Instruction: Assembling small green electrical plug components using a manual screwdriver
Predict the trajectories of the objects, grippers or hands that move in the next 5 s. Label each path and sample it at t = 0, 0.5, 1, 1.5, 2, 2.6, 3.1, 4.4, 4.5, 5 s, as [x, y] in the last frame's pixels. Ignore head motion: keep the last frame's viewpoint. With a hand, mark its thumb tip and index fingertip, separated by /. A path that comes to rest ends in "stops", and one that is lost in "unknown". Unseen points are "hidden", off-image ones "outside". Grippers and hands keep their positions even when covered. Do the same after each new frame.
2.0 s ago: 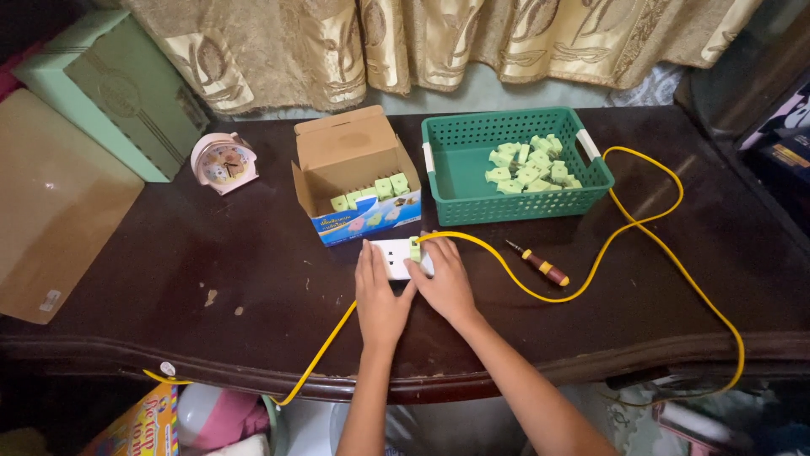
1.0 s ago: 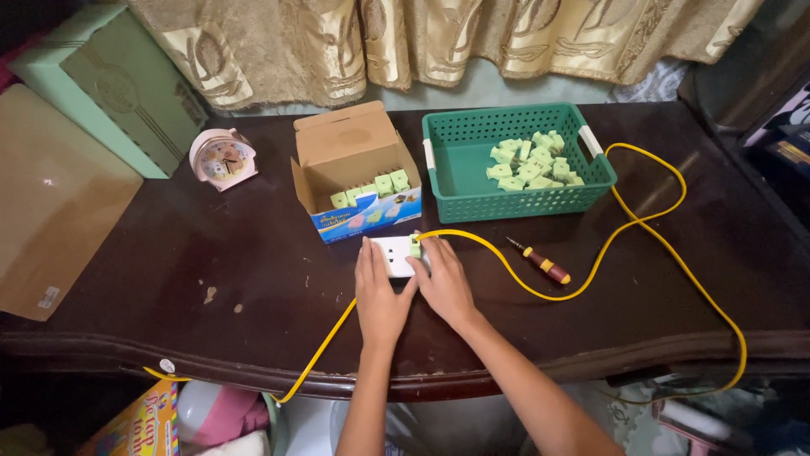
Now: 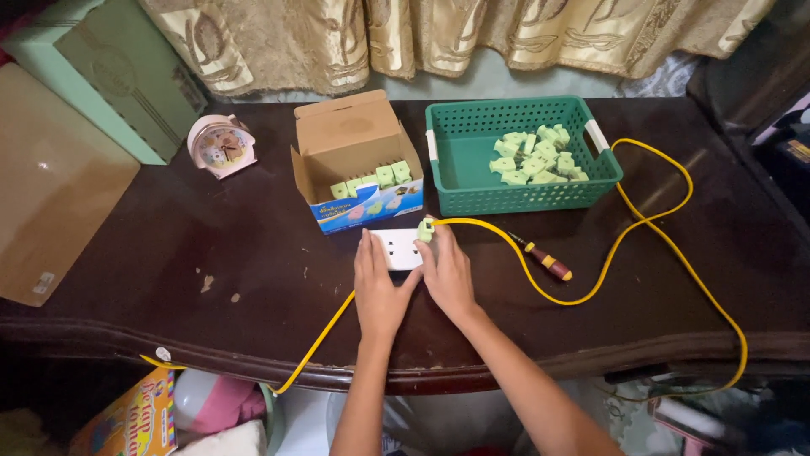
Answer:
right hand: [417, 241]/[429, 221] [410, 247]/[420, 229] [410, 252]/[420, 227] [408, 254]/[419, 228] [410, 254]/[420, 227] [413, 256]/[421, 230] [414, 256]/[424, 240] stops

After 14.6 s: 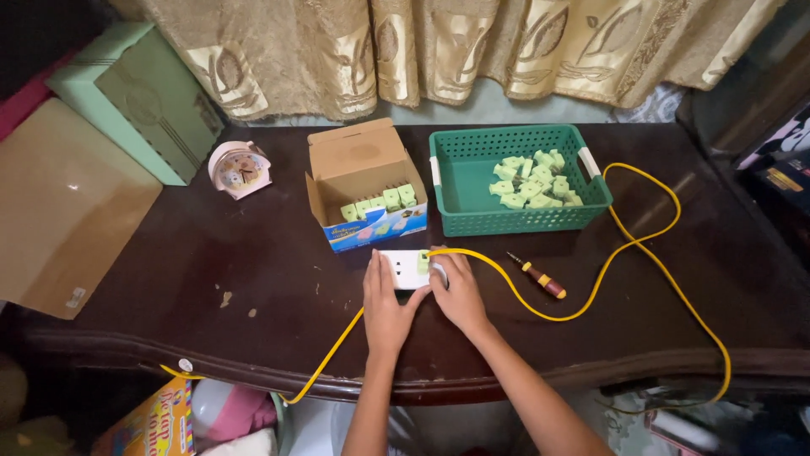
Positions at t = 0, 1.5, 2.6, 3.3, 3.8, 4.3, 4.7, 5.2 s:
light green plug on a yellow cord: [423, 262] [426, 261] [496, 296] [491, 299] stops
maroon and yellow screwdriver: [539, 277] [539, 277] [539, 277] [533, 267] [501, 275] [497, 280] stops
left hand: [430, 289]/[382, 255] [426, 288]/[384, 256] [504, 307]/[495, 289] [498, 312]/[490, 290] [496, 313]/[484, 293] stops
right hand: [433, 271]/[428, 261] [419, 275]/[426, 244] [533, 289]/[535, 281] [531, 255]/[537, 246] [498, 266]/[499, 248] [503, 276]/[495, 245] [504, 269]/[501, 259] [497, 270]/[503, 257]

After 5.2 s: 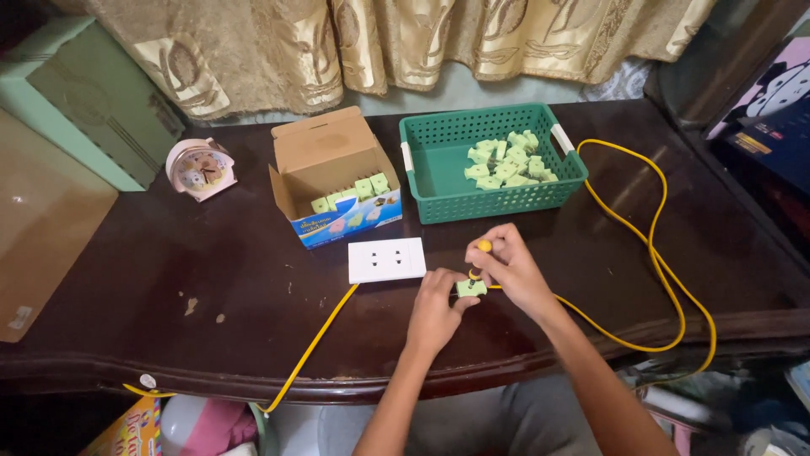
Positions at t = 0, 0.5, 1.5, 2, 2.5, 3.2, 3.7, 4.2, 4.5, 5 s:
right hand: [473, 252]/[479, 240] [484, 249]/[467, 244] [477, 242]/[480, 229] [482, 246]/[461, 235] [478, 254]/[482, 247] [468, 258]/[447, 259] [481, 248]/[477, 244] [479, 248]/[465, 246] [485, 249]/[468, 243] [483, 244]/[465, 234]

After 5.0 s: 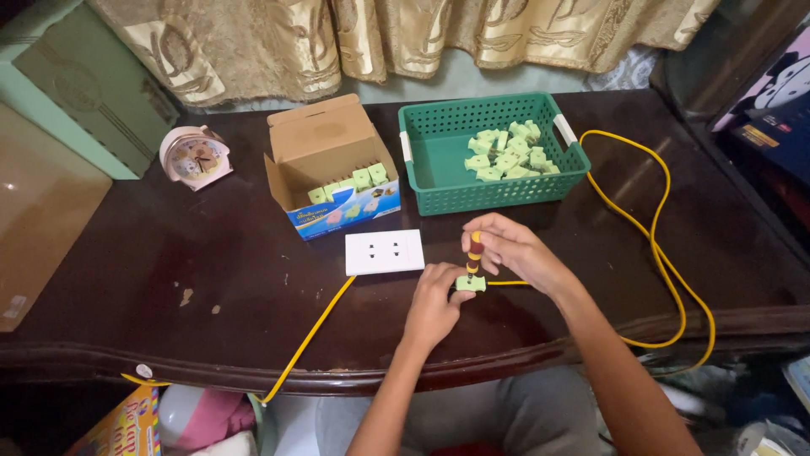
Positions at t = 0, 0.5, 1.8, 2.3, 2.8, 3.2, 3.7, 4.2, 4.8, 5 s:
left hand: [475, 294]/[469, 278] [474, 294]/[466, 276] [474, 295]/[466, 273] [475, 295]/[465, 273] [473, 294]/[462, 263] stops
right hand: [482, 237]/[464, 227] [477, 242]/[485, 242] [484, 232]/[476, 219] [489, 232]/[468, 221] [475, 241]/[470, 236] [477, 242]/[479, 224] [489, 229]/[473, 218] [493, 225]/[468, 220] [478, 239]/[475, 232] [481, 233]/[472, 227]

